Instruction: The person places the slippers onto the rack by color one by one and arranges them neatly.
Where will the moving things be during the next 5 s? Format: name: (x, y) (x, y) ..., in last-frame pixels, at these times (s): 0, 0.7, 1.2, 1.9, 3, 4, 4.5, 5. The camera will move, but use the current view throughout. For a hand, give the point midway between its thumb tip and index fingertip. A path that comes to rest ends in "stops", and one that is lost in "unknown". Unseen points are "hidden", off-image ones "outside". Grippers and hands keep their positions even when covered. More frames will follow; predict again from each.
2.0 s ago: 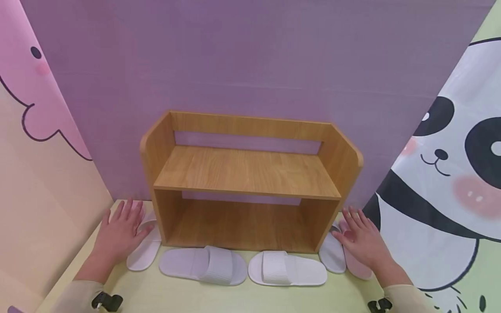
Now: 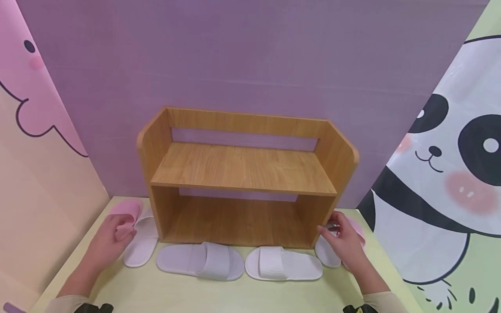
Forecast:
pink slipper: (120, 221) (120, 221) (120, 221) (120, 221) (119, 222) (119, 204) (118, 195) (117, 184)
left hand: (149, 223) (139, 229) (137, 235) (137, 237) (132, 232) (132, 215) (132, 209) (131, 200)

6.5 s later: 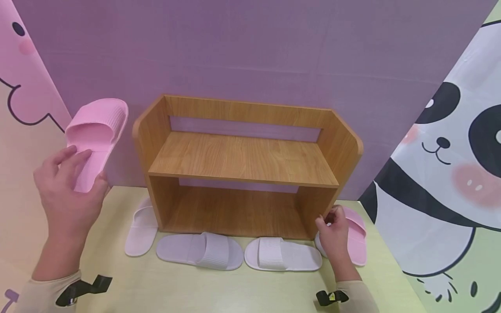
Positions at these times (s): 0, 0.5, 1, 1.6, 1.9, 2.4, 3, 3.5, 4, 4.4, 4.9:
pink slipper: (94, 141) (106, 133) (129, 131) (157, 132) (168, 134) (177, 139) (182, 146) (186, 148) (186, 150) stops
left hand: (111, 164) (121, 159) (140, 156) (167, 157) (176, 157) (187, 157) (197, 161) (201, 161) (202, 163) (201, 163) (180, 168)

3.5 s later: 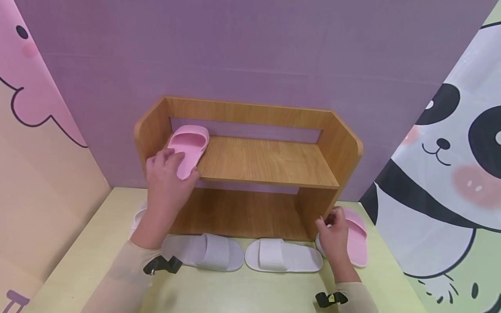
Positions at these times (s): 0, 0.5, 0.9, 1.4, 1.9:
left hand: (201, 162) (203, 164) (202, 164) (181, 169) (156, 180)

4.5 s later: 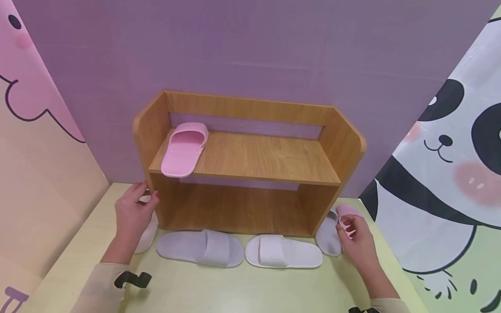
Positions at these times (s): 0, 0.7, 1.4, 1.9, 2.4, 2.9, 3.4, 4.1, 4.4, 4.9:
pink slipper: (352, 228) (352, 228) (352, 228) (352, 228) (353, 229) (359, 222) (363, 211) (369, 196) (376, 190) (381, 184)
right hand: (345, 220) (357, 231) (355, 236) (358, 239) (359, 239) (363, 234) (365, 226) (367, 214) (371, 210) (374, 207)

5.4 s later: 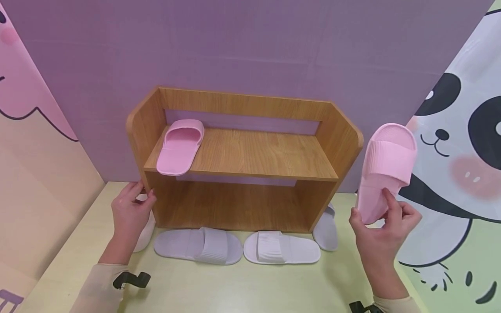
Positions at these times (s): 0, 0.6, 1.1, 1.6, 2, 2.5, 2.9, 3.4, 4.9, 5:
pink slipper: (386, 172) (358, 171) (328, 169) (296, 163) (268, 163) (247, 159) (240, 154) (230, 148) (220, 147) (220, 148)
right hand: (374, 198) (352, 200) (328, 199) (301, 194) (280, 191) (262, 187) (252, 179) (239, 171) (224, 166) (224, 166)

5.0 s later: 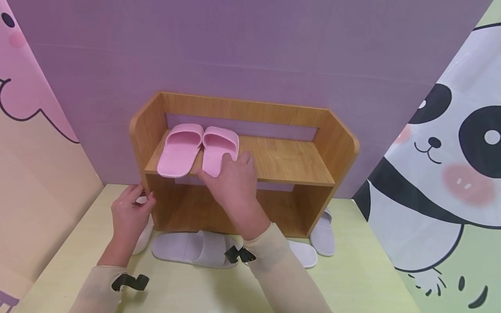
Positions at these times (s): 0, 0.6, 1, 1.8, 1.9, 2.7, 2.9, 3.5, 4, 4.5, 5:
right hand: (223, 169) (223, 172) (225, 172) (248, 178) (253, 181) (280, 212) (285, 218) (300, 232) (305, 236) (308, 240) (303, 249)

